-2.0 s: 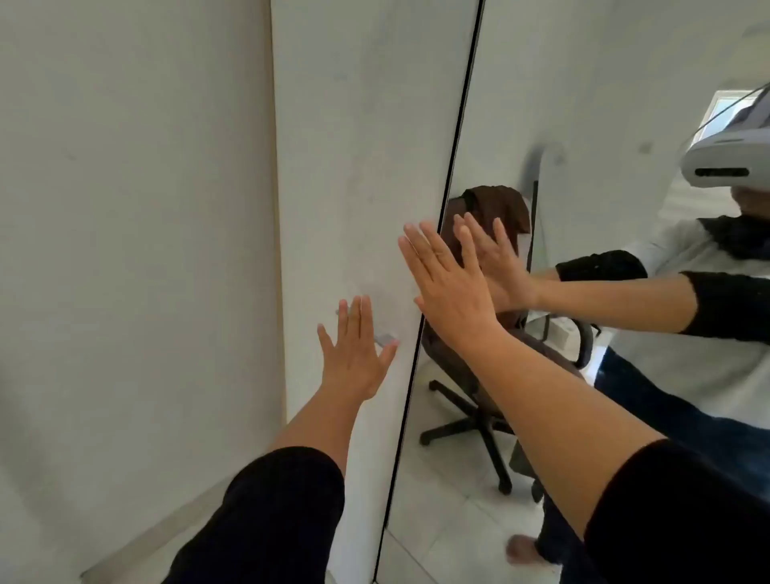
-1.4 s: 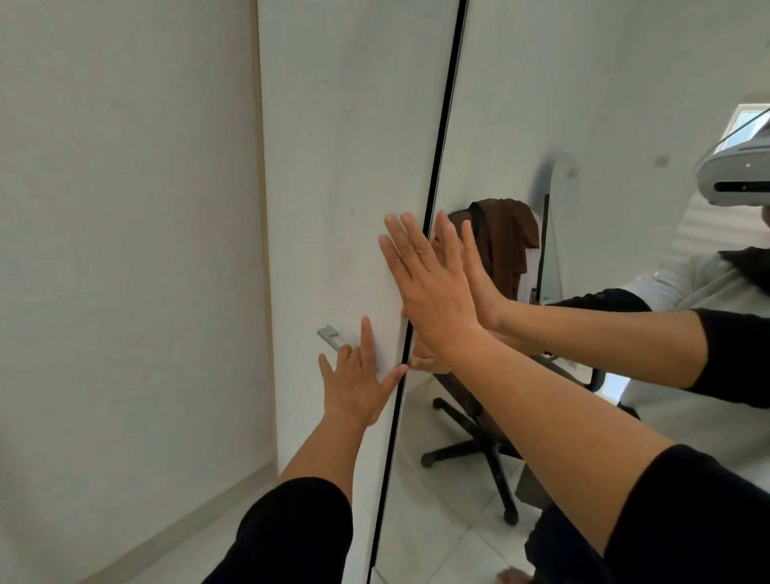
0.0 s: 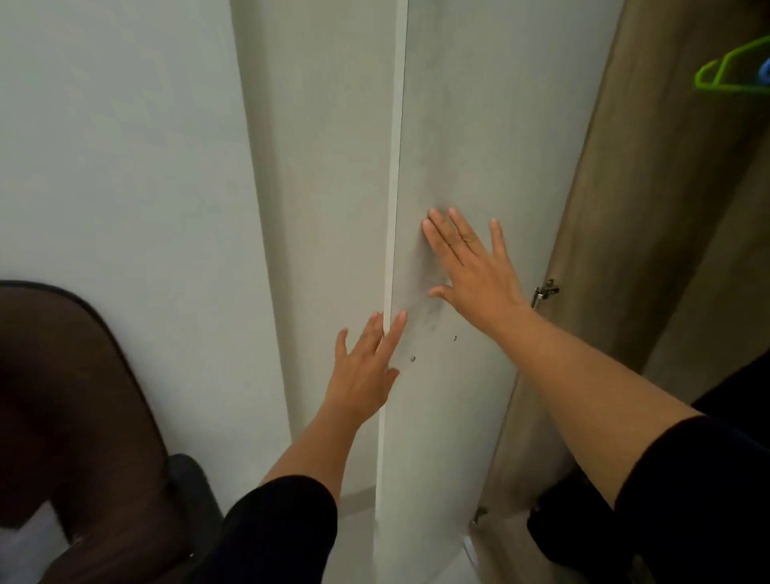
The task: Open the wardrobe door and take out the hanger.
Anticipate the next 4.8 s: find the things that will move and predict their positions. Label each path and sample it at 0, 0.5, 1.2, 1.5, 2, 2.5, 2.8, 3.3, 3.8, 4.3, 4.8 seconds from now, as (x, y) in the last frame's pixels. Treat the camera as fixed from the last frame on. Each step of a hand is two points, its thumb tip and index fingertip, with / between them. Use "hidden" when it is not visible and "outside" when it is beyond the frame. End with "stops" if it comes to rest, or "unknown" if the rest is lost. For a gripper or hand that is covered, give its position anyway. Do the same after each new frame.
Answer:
white wardrobe door: (475, 241) (460, 194) (451, 166) (447, 151) (561, 68) stops
green plastic hanger: (740, 70) (740, 70) (740, 70) (740, 70) (740, 70) (740, 70) outside outside outside (683, 33) (592, 86)
blue plastic hanger: (764, 72) (764, 72) (764, 72) (764, 72) (764, 72) (764, 72) outside outside outside outside outside
left hand: (395, 367)/(398, 313) (369, 322)/(359, 264) (397, 257)/(376, 230) (466, 210)/(458, 171) (687, 74)/(696, 10) (724, 85)/(752, 39) (739, 64)/(731, 62) (738, 37)/(737, 39) (710, 38)/(709, 39) (554, 58)/(555, 56) (435, 101)/(440, 116)
right hand: (434, 289)/(434, 216) (413, 248)/(409, 194) (434, 222)/(435, 180) (516, 161)/(528, 112) outside outside outside outside outside (660, 91)/(699, 17) (579, 171)/(641, 51)

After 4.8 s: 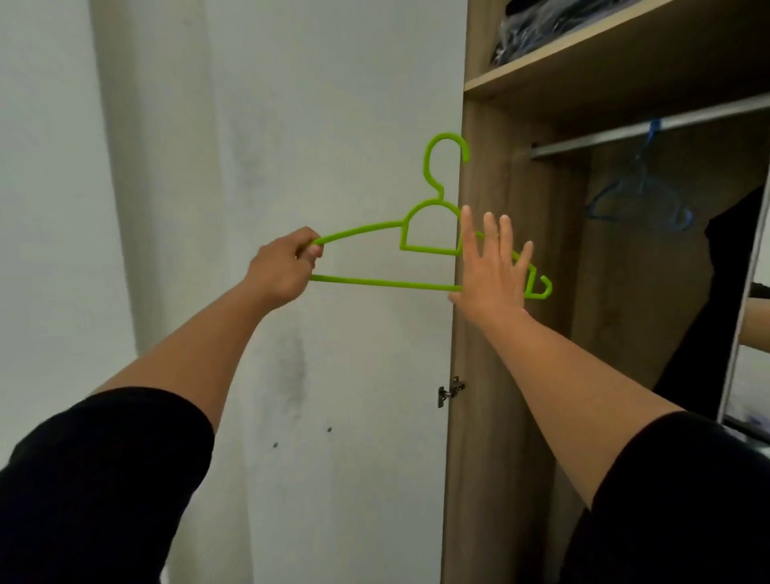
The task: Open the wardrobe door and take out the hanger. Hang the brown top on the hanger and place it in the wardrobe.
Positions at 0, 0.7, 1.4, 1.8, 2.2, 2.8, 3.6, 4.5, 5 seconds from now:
green plastic hanger: (430, 247) (165, 385) hidden outside outside outside hidden hidden hidden
left hand: (314, 244)/(321, 255) outside unknown
right hand: (449, 292)/(470, 207) (222, 365)/(252, 313) outside outside outside outside outside unknown

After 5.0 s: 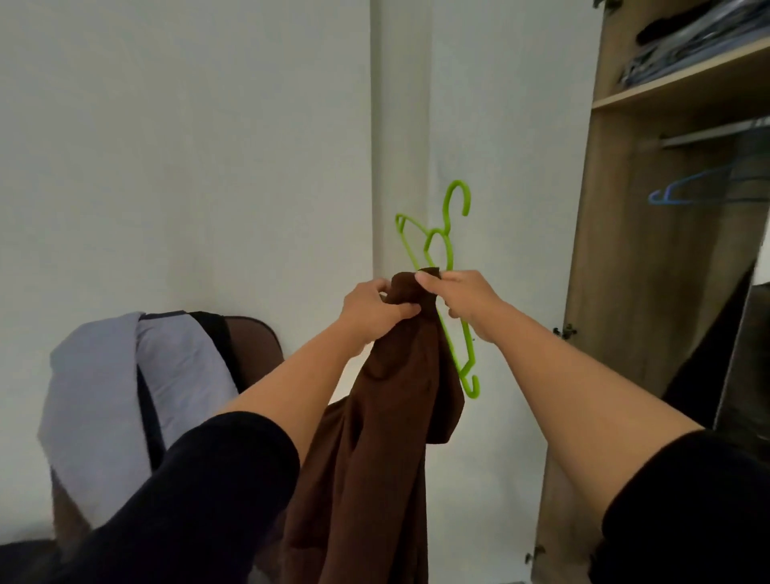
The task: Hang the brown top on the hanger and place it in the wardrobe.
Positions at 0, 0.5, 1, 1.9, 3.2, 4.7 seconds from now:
green plastic hanger: (439, 265) (446, 246) (505, 257) (538, 289) (447, 285) (420, 284)
brown long-sleeved top: (379, 434) (480, 413) (516, 425) (397, 443) (416, 414) (397, 410)
left hand: (420, 306)/(404, 301) (436, 328)/(449, 330) (483, 339)/(482, 334) (381, 303)/(388, 297) (456, 226)/(448, 247) (428, 236)/(414, 247)
right hand: (417, 275)/(418, 288) (465, 273)/(473, 283) (525, 281)/(532, 293) (563, 272)/(549, 245) (475, 321)/(489, 315) (462, 284)/(463, 287)

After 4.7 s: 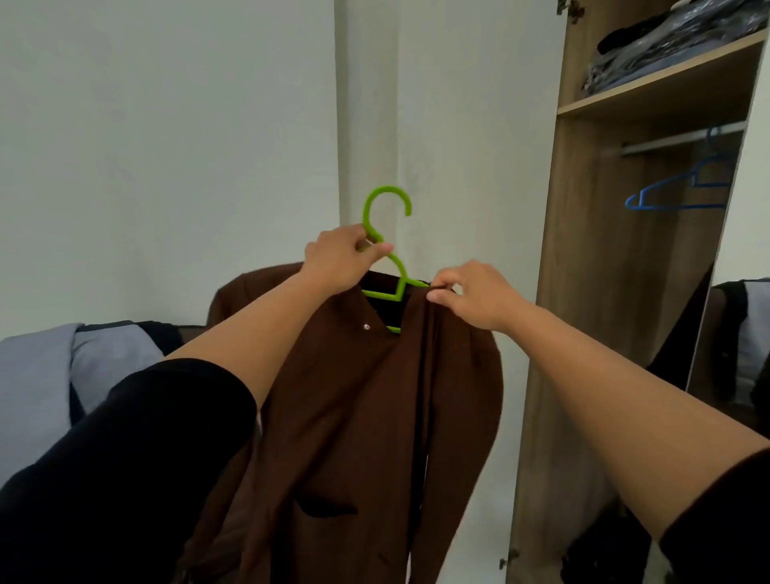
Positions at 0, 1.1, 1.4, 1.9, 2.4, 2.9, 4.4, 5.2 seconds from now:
green plastic hanger: (383, 293) (407, 294) (463, 279) (520, 255) (537, 228) (538, 212) (647, 182) (647, 184)
blue plastic hanger: (700, 187) (700, 187) (700, 187) (700, 187) (700, 187) (700, 187) (686, 170) (583, 213)
brown long-sleeved top: (361, 427) (426, 445) (472, 413) (503, 365) (515, 329) (508, 294) (624, 260) (627, 294)
left hand: (390, 242)/(376, 252) (381, 270)/(390, 281) (412, 257)/(421, 259) (456, 236)/(463, 238) (480, 225)/(475, 213) (497, 228)/(503, 191) (620, 205)/(628, 169) (577, 162)/(590, 172)
right hand: (426, 292)/(428, 296) (472, 281)/(474, 280) (521, 263)/(520, 261) (546, 243)/(542, 242) (564, 218)/(560, 215) (568, 202)/(577, 193) (656, 178)/(678, 170) (576, 218)/(593, 204)

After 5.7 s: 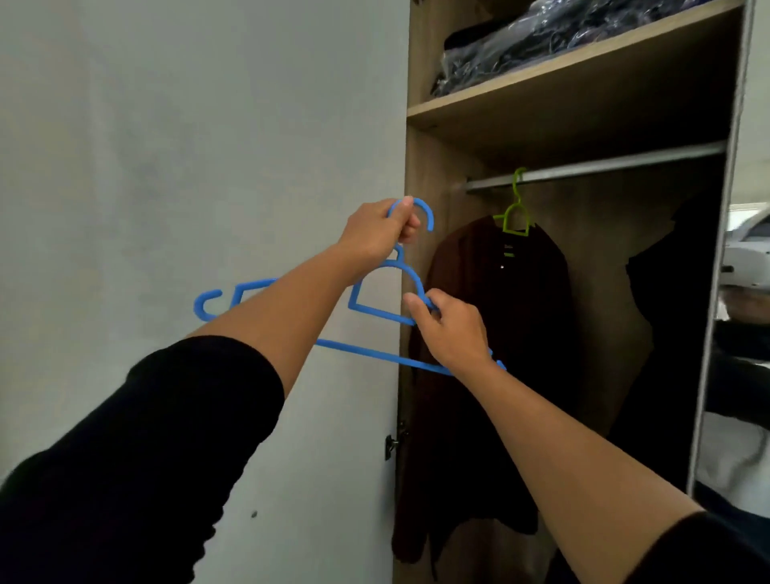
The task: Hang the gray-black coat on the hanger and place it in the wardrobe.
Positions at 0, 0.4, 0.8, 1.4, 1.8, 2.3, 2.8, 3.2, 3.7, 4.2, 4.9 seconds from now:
blue plastic hanger: (385, 311) (334, 345) hidden hidden hidden hidden hidden hidden hidden hidden hidden
left hand: (407, 196)/(417, 224) (282, 308)/(279, 323) unknown
right hand: (408, 293)/(428, 323) (362, 303)/(384, 341) outside/(39, 544) unknown

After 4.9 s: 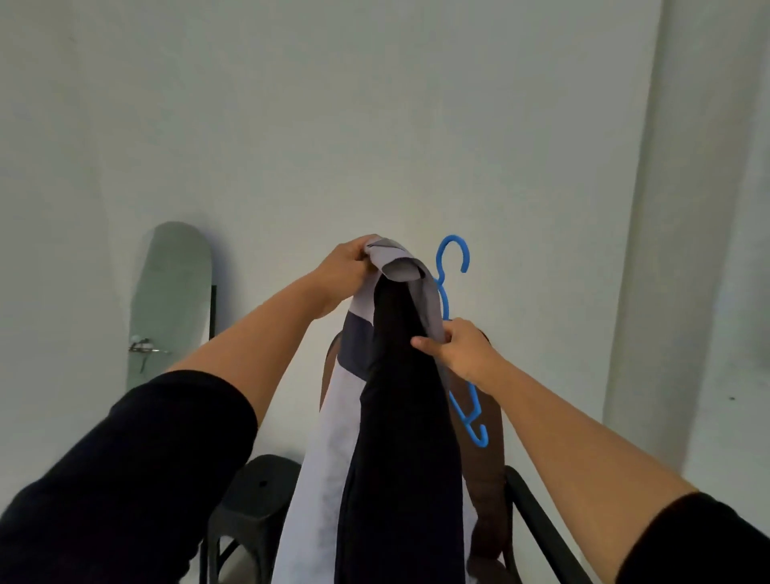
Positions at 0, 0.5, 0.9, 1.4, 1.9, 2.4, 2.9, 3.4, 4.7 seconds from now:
blue plastic hanger: (451, 331) (464, 272) (502, 268) (526, 291) (569, 301) (536, 293) (507, 288) (474, 288) (421, 275)
gray-black jacket: (385, 434) (424, 423) (467, 427) (424, 434) (408, 430) (419, 415) (434, 403) (429, 409) (442, 410)
left hand: (374, 267)/(398, 259) (417, 318)/(418, 307) (449, 317)/(480, 326) (419, 312)/(429, 294) (408, 309)/(409, 278) (411, 284)/(433, 261) (534, 238)/(498, 262) (489, 234)/(466, 254) (414, 220)/(400, 250)
right hand: (412, 338)/(440, 350) (462, 292)/(485, 308) (511, 289)/(518, 304) (549, 278)/(551, 240) (598, 279)/(574, 278) (564, 272)/(546, 276) (529, 269)/(514, 272) (528, 320)/(527, 306) (508, 272)/(503, 270)

